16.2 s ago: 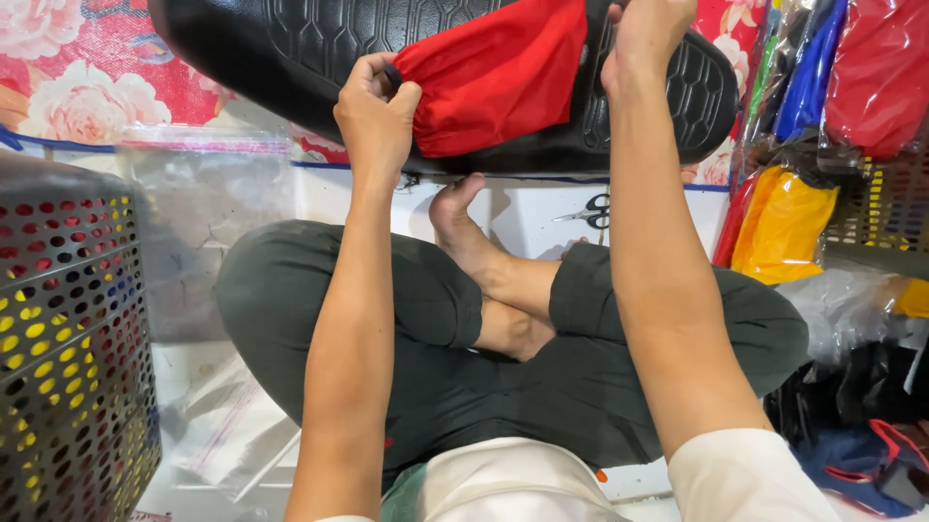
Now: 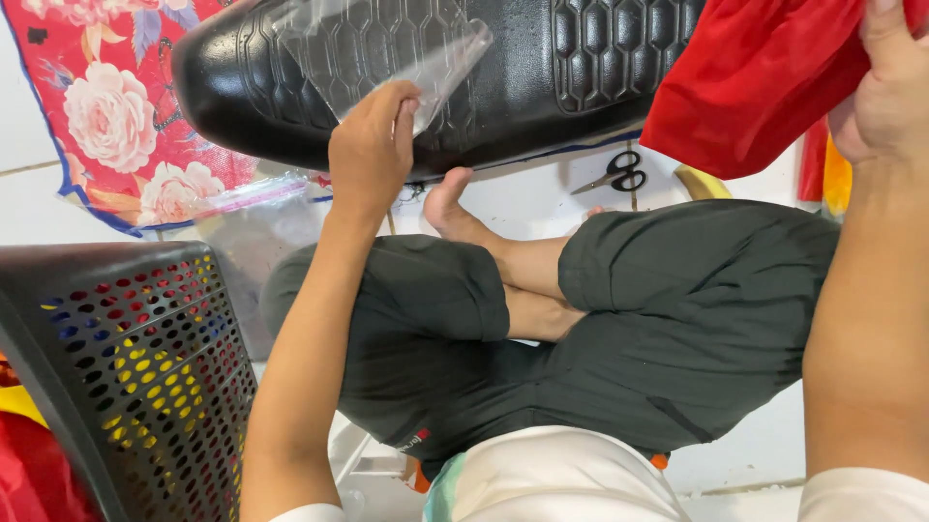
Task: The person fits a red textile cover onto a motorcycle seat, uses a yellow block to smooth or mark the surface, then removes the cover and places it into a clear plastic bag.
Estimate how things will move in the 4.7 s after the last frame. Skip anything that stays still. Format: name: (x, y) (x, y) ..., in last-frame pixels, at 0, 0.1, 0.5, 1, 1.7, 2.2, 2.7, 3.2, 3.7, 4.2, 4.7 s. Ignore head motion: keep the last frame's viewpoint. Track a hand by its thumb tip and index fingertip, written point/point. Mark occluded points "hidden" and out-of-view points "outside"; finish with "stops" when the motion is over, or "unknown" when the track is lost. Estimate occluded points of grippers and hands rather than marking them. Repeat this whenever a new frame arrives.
red textile cover with dark elastic band: hidden (760, 81) (744, 88) (737, 97) (733, 108) (733, 109) (698, 117) (536, 220) (470, 256) stops
clear plastic bag: (385, 55) (397, 63) (402, 86) (411, 96) (411, 112) (418, 110) (415, 97) (392, 97) (374, 102) (346, 98) (356, 106)
left hand: (410, 104)/(412, 93) (434, 126)/(432, 106) (468, 175)/(468, 169) (460, 181)/(435, 154) (268, 139)/(218, 93) (457, 177)/(431, 158) (440, 152)/(429, 152) (443, 170)/(418, 140) (374, 122)/(379, 108) (369, 113)/(357, 111) (401, 140)/(404, 131)

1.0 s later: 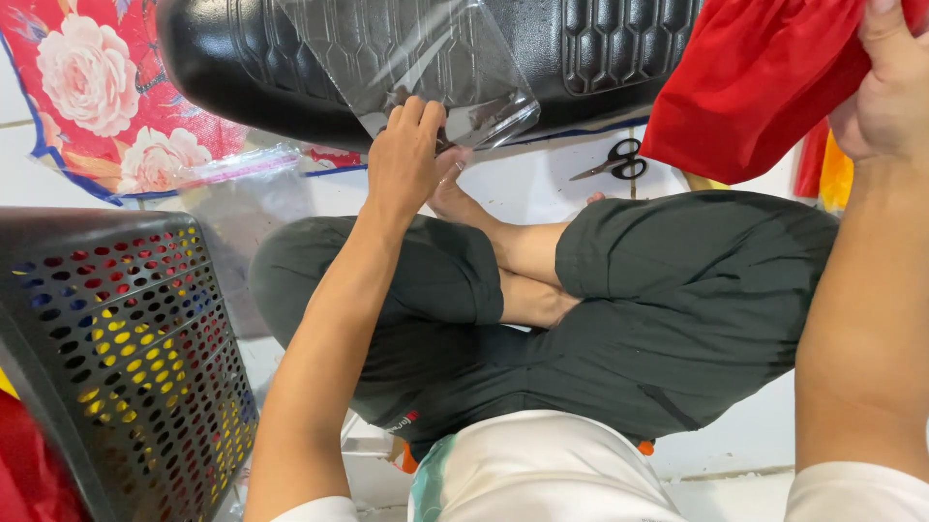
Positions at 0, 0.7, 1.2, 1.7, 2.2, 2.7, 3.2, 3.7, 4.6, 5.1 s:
red textile cover with dark elastic band: (755, 84) (749, 96) (749, 96) (715, 102) (543, 202) (470, 237) (468, 232) (471, 232) (509, 166) (477, 163)
clear plastic bag: (414, 65) (414, 82) (420, 81) (418, 66) (394, 64) (374, 68) (347, 60) (357, 70) (350, 97) (342, 95)
left hand: (459, 159)/(436, 129) (258, 102)/(205, 46) (458, 155)/(432, 133) (442, 127)/(430, 126) (444, 147)/(420, 112) (374, 91)/(381, 75) (371, 79)/(359, 75) (404, 110)/(408, 101) (433, 123)/(441, 107) (442, 116)/(436, 97)
right hand: outside (852, 6)/outside (838, 8)/outside (790, 23)/outside (560, 140)/(542, 130) (462, 183)/(452, 182) (464, 174)/(455, 173) (469, 182)/(458, 177) (535, 95)/(523, 97) (503, 79)/(488, 71)

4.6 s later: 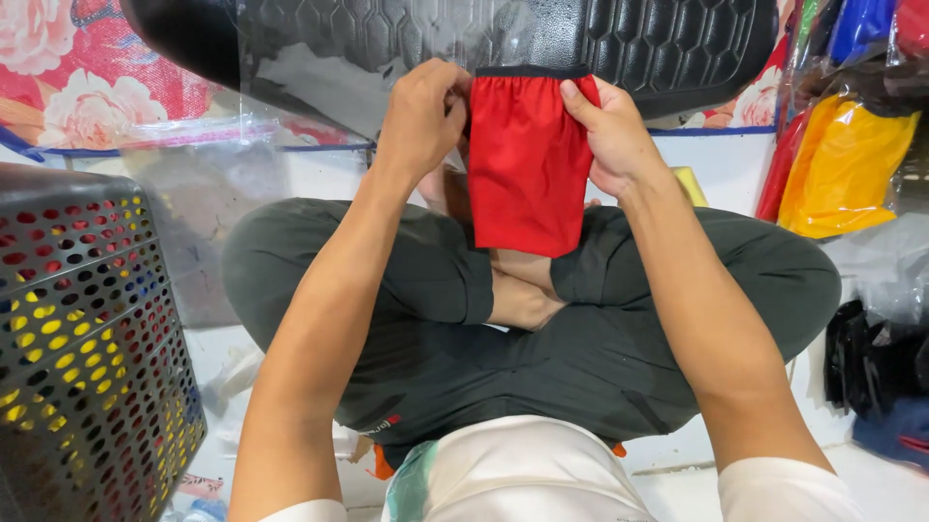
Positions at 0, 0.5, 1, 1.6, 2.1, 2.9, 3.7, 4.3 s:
red textile cover with dark elastic band: (530, 160) (509, 152) (497, 136) (575, 143) (527, 163) (529, 155) (536, 163) (520, 171)
clear plastic bag: (370, 65) (359, 62) (360, 30) (389, 13) (409, 31) outside outside outside
left hand: (458, 105)/(470, 89) (467, 100)/(461, 79) (434, 65)/(440, 45) (487, 49)/outside (491, 107)/(518, 94) (522, 86)/(517, 22) (541, 73)/(552, 24) (535, 60)/(549, 46)
right hand: (567, 89)/(553, 90) (554, 67)/(532, 57) (534, 56)/(517, 61) (622, 67)/(608, 62) (539, 75)/(515, 61) (562, 72)/(549, 74) (591, 101)/(578, 99) (555, 107)/(547, 113)

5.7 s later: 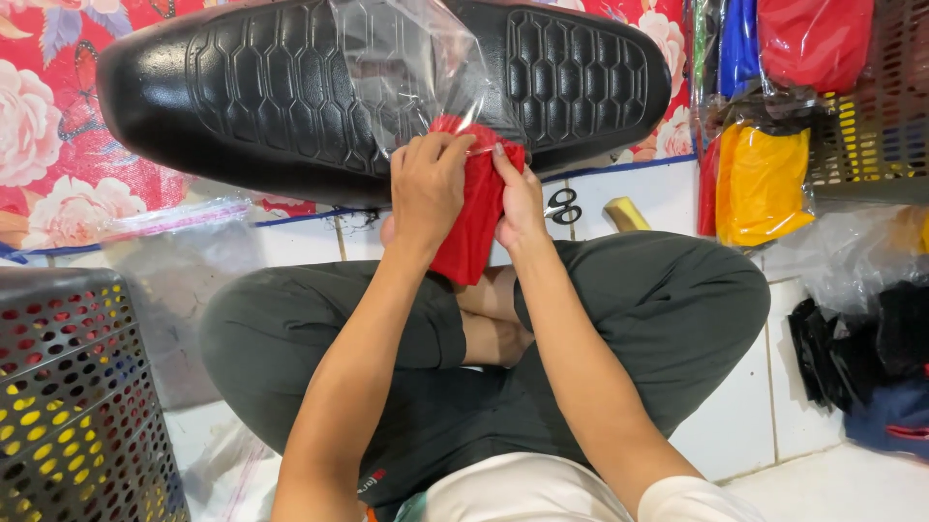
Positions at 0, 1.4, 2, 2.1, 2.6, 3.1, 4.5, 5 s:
red textile cover with dark elastic band: (476, 200) (455, 207) (465, 207) (464, 200) (463, 194) (451, 168) (438, 179) (433, 177)
clear plastic bag: (418, 80) (456, 103) (437, 107) (427, 103) (425, 102) (422, 104) (401, 121) (408, 121)
left hand: (461, 149)/(472, 142) (448, 154)/(382, 125) (459, 163)/(445, 158) (453, 156)/(442, 154) (446, 160)/(433, 154) (452, 157)/(427, 152) (469, 169)/(478, 146) (478, 179)/(480, 142)
right hand: (496, 146)/(495, 155) (474, 154)/(477, 152) (491, 164)/(498, 149) (487, 185)/(502, 156) (470, 210)/(486, 163) (467, 182)/(476, 145) (475, 202)/(468, 176) (484, 203)/(464, 156)

